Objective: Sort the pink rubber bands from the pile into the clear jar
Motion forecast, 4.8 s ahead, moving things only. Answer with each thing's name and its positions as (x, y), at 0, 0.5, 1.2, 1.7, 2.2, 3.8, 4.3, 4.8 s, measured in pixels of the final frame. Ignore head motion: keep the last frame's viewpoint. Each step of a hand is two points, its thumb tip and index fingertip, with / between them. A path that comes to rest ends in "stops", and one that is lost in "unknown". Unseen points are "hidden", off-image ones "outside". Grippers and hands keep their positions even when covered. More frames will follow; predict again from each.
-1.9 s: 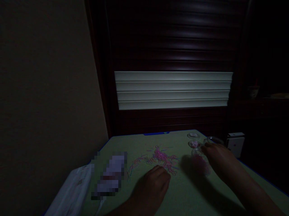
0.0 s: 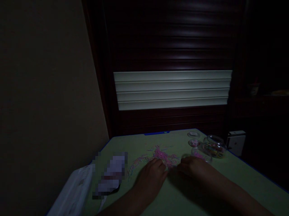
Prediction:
pink rubber band: hidden hidden hidden hidden (173, 166) (194, 147) hidden hidden
left hand: (165, 171)/(166, 173) (166, 170)/(167, 173) (159, 168)/(164, 172) (160, 167)/(165, 169) (169, 173)/(171, 176) (167, 173)/(169, 176) stops
right hand: (183, 171)/(182, 176) (183, 170)/(182, 176) (182, 170)/(184, 177) (182, 171)/(182, 177) (180, 172)/(178, 174) (201, 150)/(196, 151) unknown

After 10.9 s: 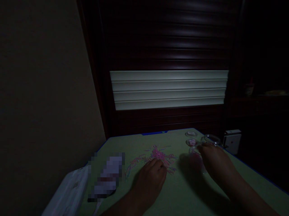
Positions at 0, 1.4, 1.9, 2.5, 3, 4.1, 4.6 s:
left hand: (164, 171)/(165, 175) (163, 167)/(165, 170) (163, 167)/(165, 171) (161, 167)/(162, 169) (159, 166)/(161, 170) (169, 172)/(171, 171) (170, 174)/(172, 173)
right hand: (204, 152)/(197, 152) (183, 169)/(182, 175) (183, 170)/(182, 176) (184, 169)/(182, 175) (183, 170)/(183, 176) (181, 167)/(179, 170) (179, 168)/(179, 173)

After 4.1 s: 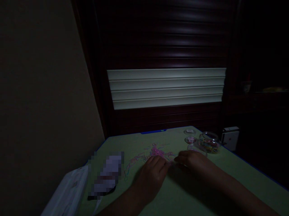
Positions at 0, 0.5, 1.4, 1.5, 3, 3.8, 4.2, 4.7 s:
pink rubber band: (172, 163) (172, 164) (172, 164) (172, 164) (191, 145) hidden hidden hidden
left hand: (167, 169)/(170, 168) (169, 171)/(171, 170) (169, 170)/(171, 170) (169, 170)/(171, 170) (167, 170)/(169, 170) (166, 168)/(166, 171) (165, 169)/(165, 172) (165, 165)/(169, 164)
right hand: (180, 164)/(177, 167) (178, 165)/(178, 170) (179, 165)/(177, 170) (179, 165)/(176, 170) (199, 149)/(190, 146) unknown

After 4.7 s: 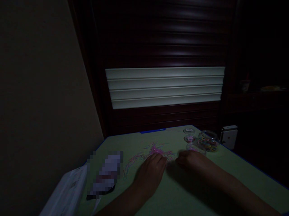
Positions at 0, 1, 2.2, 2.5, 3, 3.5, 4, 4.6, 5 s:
pink rubber band: hidden hidden hidden (171, 160) (172, 162) (175, 160) (179, 153) hidden hidden
right hand: (182, 163)/(181, 169) (182, 162)/(181, 168) (180, 162)/(179, 168) (179, 164)/(176, 166) (178, 164)/(177, 167) (181, 161)/(181, 167) (186, 154)/(184, 157) (205, 147)/(198, 148) (202, 147)/(195, 148)

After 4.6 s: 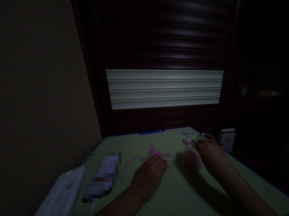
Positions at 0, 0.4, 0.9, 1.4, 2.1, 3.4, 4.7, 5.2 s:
pink rubber band: hidden hidden hidden hidden hidden (171, 165) (193, 144) (194, 146)
left hand: (164, 166)/(167, 169) (162, 166)/(165, 168) (164, 168)/(165, 173) (163, 174)/(163, 176) (160, 171)/(162, 175) (166, 172)/(167, 174) (165, 171)/(165, 175) (163, 170)/(165, 174)
right hand: (203, 149)/(196, 150) (200, 149)/(194, 151) (181, 160)/(179, 165) (180, 159)/(180, 164) (179, 159)/(180, 164) (179, 164)/(178, 170) (202, 147)/(193, 147) (202, 149)/(194, 150)

